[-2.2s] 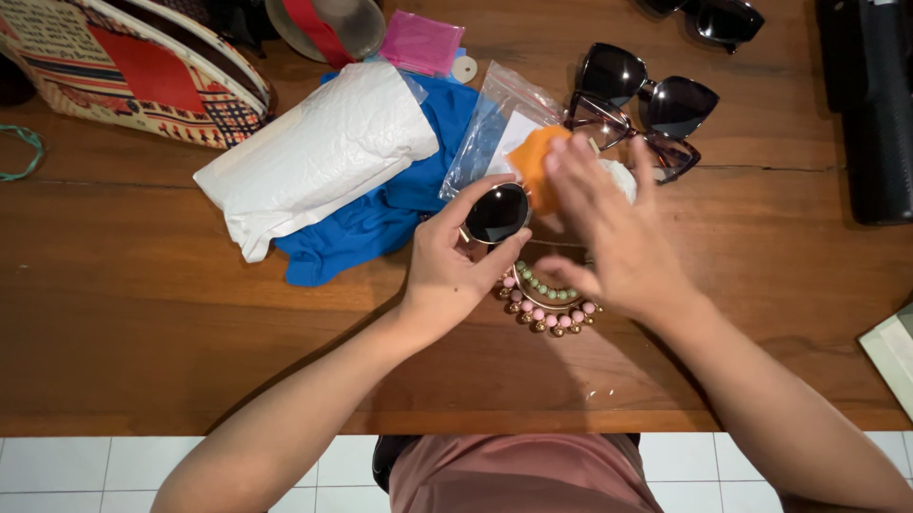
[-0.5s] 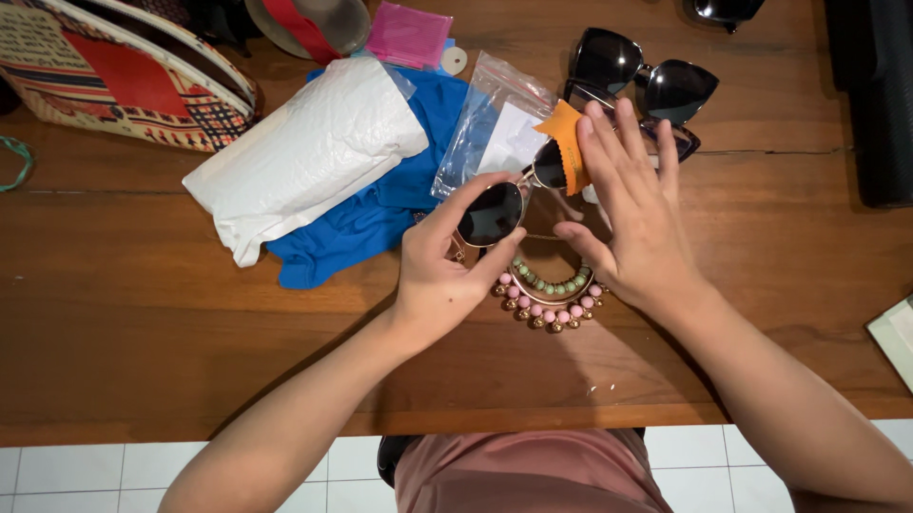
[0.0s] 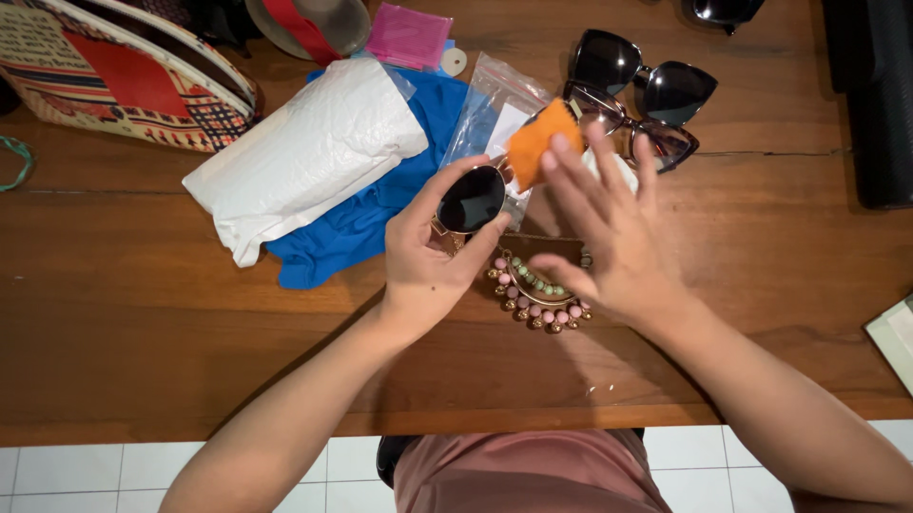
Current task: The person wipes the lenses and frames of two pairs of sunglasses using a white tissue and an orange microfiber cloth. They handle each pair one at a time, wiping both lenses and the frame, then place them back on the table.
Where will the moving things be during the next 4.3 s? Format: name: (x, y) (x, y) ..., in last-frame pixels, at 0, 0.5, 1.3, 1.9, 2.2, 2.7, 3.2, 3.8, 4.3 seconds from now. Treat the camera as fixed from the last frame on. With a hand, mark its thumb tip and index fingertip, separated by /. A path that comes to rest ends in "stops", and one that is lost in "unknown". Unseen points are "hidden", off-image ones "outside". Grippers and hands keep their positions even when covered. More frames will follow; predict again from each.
round gold-rimmed sunglasses: (499, 174) (527, 184) (538, 178) (545, 193) (550, 197) (548, 209) (547, 206) (534, 189) (535, 168)
orange microfiber cloth: (542, 140) (572, 138) (500, 241) (515, 213) (500, 239) (524, 215) (528, 215) (538, 219) (684, 163)
left hand: (505, 220)/(484, 162) (519, 235)/(503, 174) (504, 256)/(506, 167) (511, 262)/(495, 150) (514, 263)/(497, 149) (520, 262)/(511, 150) (521, 264)/(516, 165) (515, 245)/(497, 152) (517, 217)/(507, 158)
right hand: (530, 260)/(553, 158) (569, 207)/(588, 135) (552, 270)/(510, 231) (525, 287)/(517, 202) (531, 279)/(508, 235) (555, 232)/(537, 203) (556, 230)/(538, 199) (567, 236)/(548, 220) (715, 157)/(702, 159)

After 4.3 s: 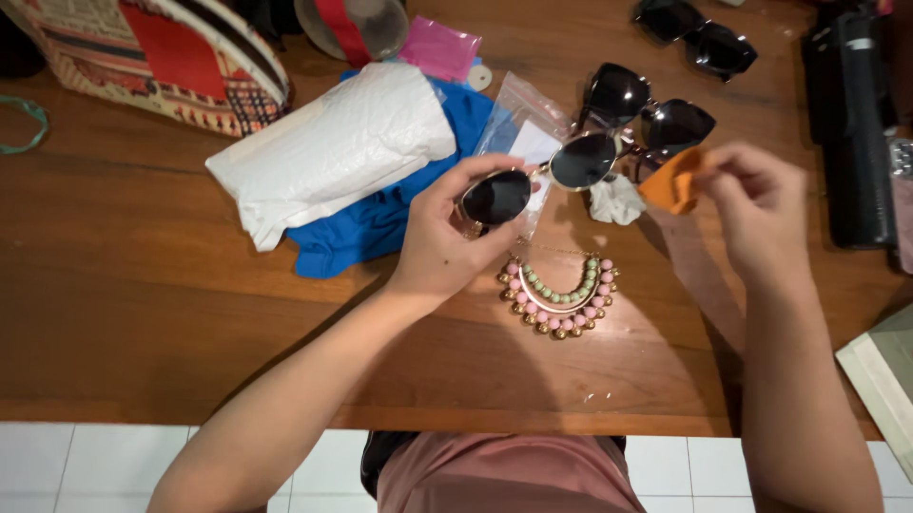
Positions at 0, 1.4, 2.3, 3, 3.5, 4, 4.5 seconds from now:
round gold-rimmed sunglasses: (542, 175) (543, 191) (567, 182) (559, 179) stops
orange microfiber cloth: (673, 182) (641, 240) stops
left hand: (522, 222)/(517, 165) (509, 225)/(502, 177) (496, 203)/(503, 177) (483, 185)/(489, 155) (478, 182)/(479, 144) (479, 184)/(486, 150) (480, 187)/(486, 151)
right hand: (702, 178)/(691, 179) (615, 206)/(609, 175) (635, 187)/(631, 161) (635, 182)/(620, 196) (634, 179)/(622, 210) stops

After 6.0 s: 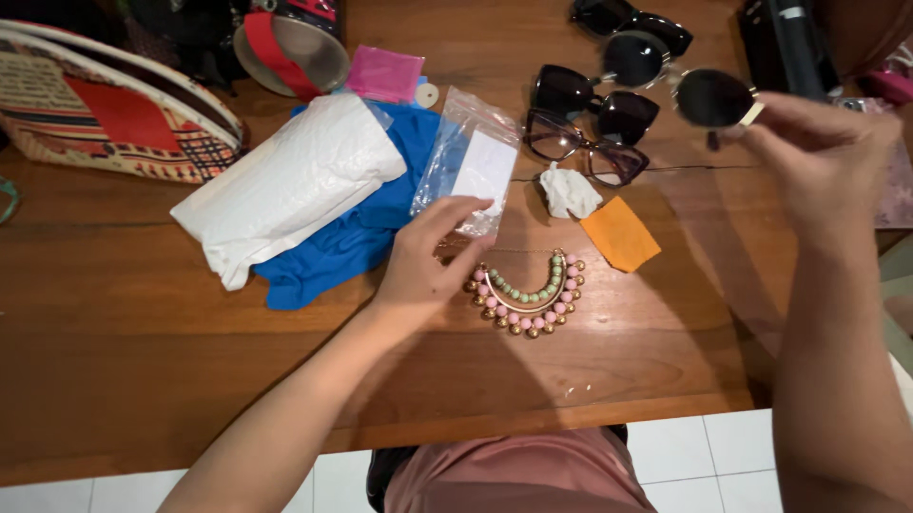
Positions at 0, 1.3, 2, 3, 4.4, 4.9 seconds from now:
round gold-rimmed sunglasses: (675, 78) (627, 31) (607, 93) stops
large black cat-eye sunglasses: (593, 103) (593, 103) (595, 96) (561, 224) (535, 232) (512, 223)
left hand: (488, 239)/(484, 203) (495, 244)/(494, 206) (493, 242)/(498, 209) (516, 270)/(480, 170) (504, 271)/(496, 199) (496, 254)/(470, 197)
right hand: (735, 118)/(744, 95) (667, 76)/(674, 58) (654, 121)/(652, 96) (654, 197)/(640, 195) (615, 242)/(610, 221) (597, 217)/(583, 200)

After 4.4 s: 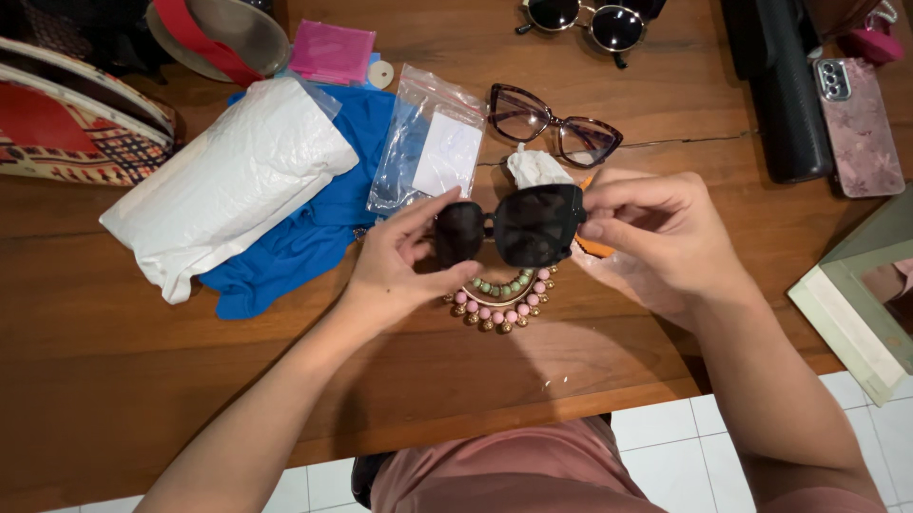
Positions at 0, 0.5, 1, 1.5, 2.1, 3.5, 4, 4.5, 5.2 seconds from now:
large black cat-eye sunglasses: (502, 228) (479, 215) (483, 222) (488, 227) (484, 233) (502, 223) (506, 196) (497, 177) (523, 158)
left hand: (472, 270)/(460, 191) (462, 254)/(428, 193) (466, 264)/(438, 208) (473, 274)/(430, 196) (471, 280)/(437, 220) (480, 296)/(434, 209) (444, 250)/(452, 225) (422, 229)/(436, 218) (444, 247)/(453, 239)
right hand: (587, 234)/(581, 212) (567, 206)/(553, 188) (566, 198)/(546, 190) (567, 201)/(555, 205) (588, 217)/(561, 204) (555, 205)/(557, 191) (545, 206)/(530, 205) (545, 202)/(531, 204) (563, 180)/(553, 193)

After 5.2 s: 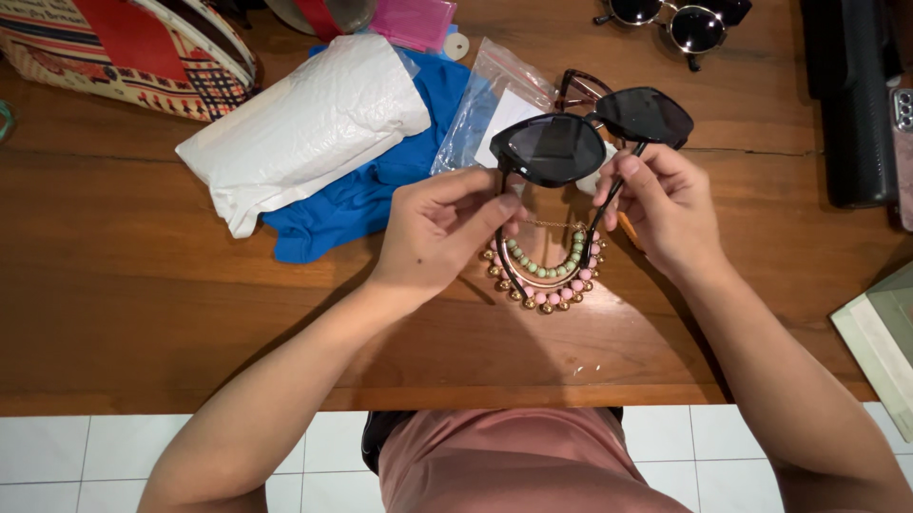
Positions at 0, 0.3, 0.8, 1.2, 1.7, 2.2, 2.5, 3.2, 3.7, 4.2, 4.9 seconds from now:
large black cat-eye sunglasses: (595, 133) (594, 132) (581, 122) (581, 122) (571, 115) (570, 126) (585, 149) (558, 217) (531, 186) (538, 189) (542, 195)
orange microfiber cloth: (631, 231) (631, 231) (631, 231) (631, 231) (631, 231) (631, 231) (631, 231) (631, 231) (631, 231) (631, 231) (679, 191)
left hand: (511, 207)/(520, 200) (503, 195)/(521, 195) (481, 169)/(510, 176) (482, 176)/(503, 152) (470, 162)/(484, 147) (474, 168)/(489, 156) (521, 250)/(495, 156) (544, 268)/(521, 196) (519, 227)/(490, 166) (524, 231)/(496, 170) (528, 236)/(505, 176)
right hand: (630, 161)/(617, 174) (634, 160)/(620, 174) (636, 167)/(619, 173) (634, 173)/(624, 156) (661, 158)/(636, 159) (653, 161)/(634, 163) (658, 163)/(648, 153) (621, 181)/(611, 147) (652, 152)/(652, 134) (647, 183)/(650, 162) (682, 193)/(681, 183)

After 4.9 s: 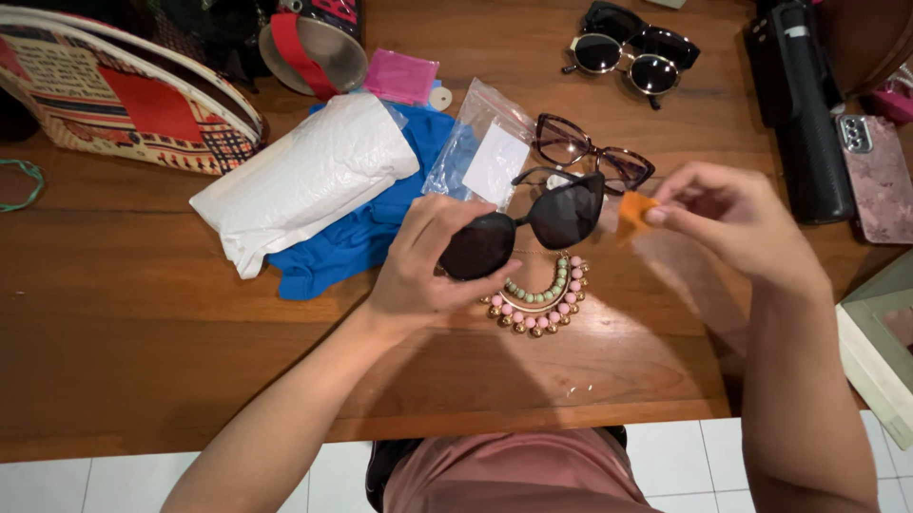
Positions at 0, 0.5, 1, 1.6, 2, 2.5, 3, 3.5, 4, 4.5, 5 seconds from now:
large black cat-eye sunglasses: (522, 225) (531, 235) (509, 218) (506, 219) (503, 220) (506, 224) (502, 217) (505, 221) (496, 215) (501, 219) (506, 225)
orange microfiber cloth: (636, 215) (610, 212) (596, 191) (558, 213) (549, 212) (555, 222) (557, 228) (570, 208) (578, 203) (558, 216) (566, 208)
left hand: (514, 263)/(488, 210) (525, 274)/(493, 212) (510, 257)/(468, 200) (511, 257)/(473, 202) (507, 256)/(472, 200) (510, 263)/(472, 204) (503, 256)/(466, 199) (506, 259)/(470, 200) (498, 251)/(457, 195) (500, 255)/(463, 199) (507, 262)/(473, 202)
right hand: (653, 218)/(652, 209) (605, 197)/(632, 172) (570, 252)/(574, 175) (528, 281)/(532, 197) (520, 291)/(524, 206) (526, 291)/(531, 216) (524, 292)/(532, 219) (529, 268)/(546, 186) (550, 260)/(577, 173) (519, 280)/(533, 196) (519, 272)/(550, 180)

